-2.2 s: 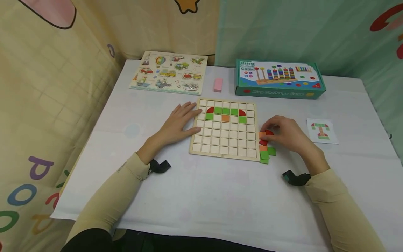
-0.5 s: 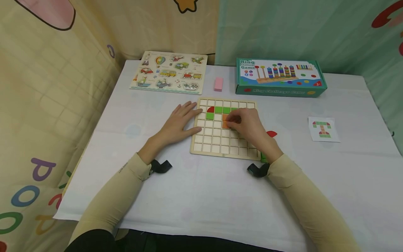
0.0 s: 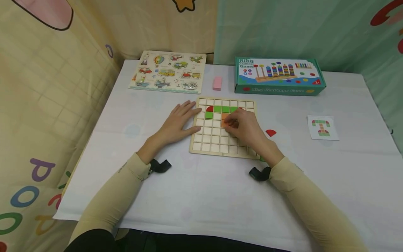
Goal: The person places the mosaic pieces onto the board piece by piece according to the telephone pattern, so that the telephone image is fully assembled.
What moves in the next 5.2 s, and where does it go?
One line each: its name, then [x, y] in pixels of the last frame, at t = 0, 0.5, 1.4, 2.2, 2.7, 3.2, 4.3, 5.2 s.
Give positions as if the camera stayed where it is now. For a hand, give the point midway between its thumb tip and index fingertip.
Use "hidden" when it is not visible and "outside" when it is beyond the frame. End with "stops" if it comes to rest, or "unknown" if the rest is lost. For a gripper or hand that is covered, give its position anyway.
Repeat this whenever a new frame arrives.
red quarter-circle tile: [263, 142] [263, 142] [264, 141] [237, 132] [233, 132] stops
red quarter-circle tile: [271, 132] [271, 132] [271, 132] [271, 132] [271, 132] hidden [268, 131] [216, 128]
right hand: [224, 126] [243, 125] [264, 142] [237, 130] [232, 131] [250, 127] [267, 129] [214, 124]

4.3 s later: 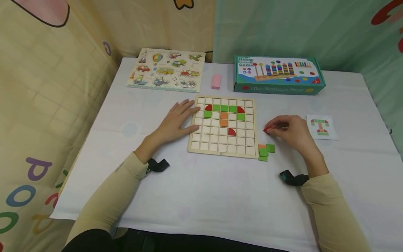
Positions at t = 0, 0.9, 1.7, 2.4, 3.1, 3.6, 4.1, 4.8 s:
red quarter-circle tile: [267, 130] [215, 127] [215, 131] stops
green square tile: [263, 152] [263, 152] [263, 152] [263, 152] [263, 149] [265, 147] [244, 137] [232, 140]
right hand: [266, 128] [212, 123] [213, 130] [246, 131] [262, 151] [263, 149] [246, 136] [233, 138]

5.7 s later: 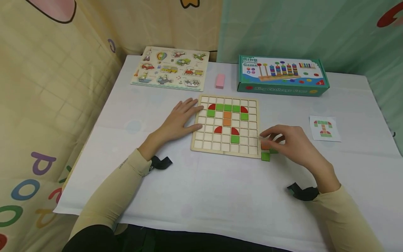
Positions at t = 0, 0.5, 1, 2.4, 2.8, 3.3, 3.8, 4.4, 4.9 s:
green square tile: [274, 150] [274, 149] [272, 147] [226, 139] stops
orange square tile: [265, 146] [265, 146] [265, 146] [265, 146] [265, 146] [265, 146] [266, 145] [253, 130] [229, 128]
right hand: [261, 141] [273, 151] [273, 146] [226, 137] [234, 137] [260, 139] [265, 145] [254, 129] [230, 125]

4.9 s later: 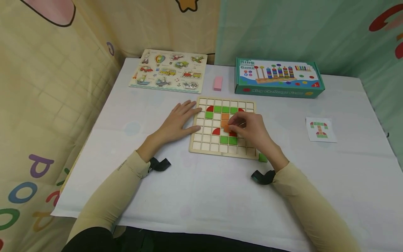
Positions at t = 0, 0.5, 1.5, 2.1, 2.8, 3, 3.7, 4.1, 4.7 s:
green square tile: [263, 158] [263, 158] [263, 158] [263, 158] [263, 158] [263, 159] [236, 134] [216, 133] [215, 139]
right hand: [228, 126] [224, 129] [225, 131] [252, 137] [262, 160] [263, 159] [237, 132] [217, 131] [210, 139]

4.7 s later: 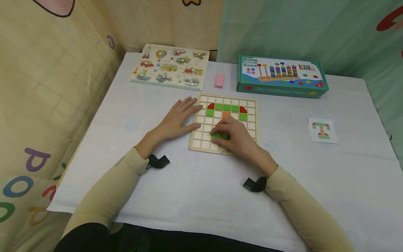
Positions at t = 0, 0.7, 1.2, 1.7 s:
right hand: [211, 137] [228, 123] [225, 126] unknown

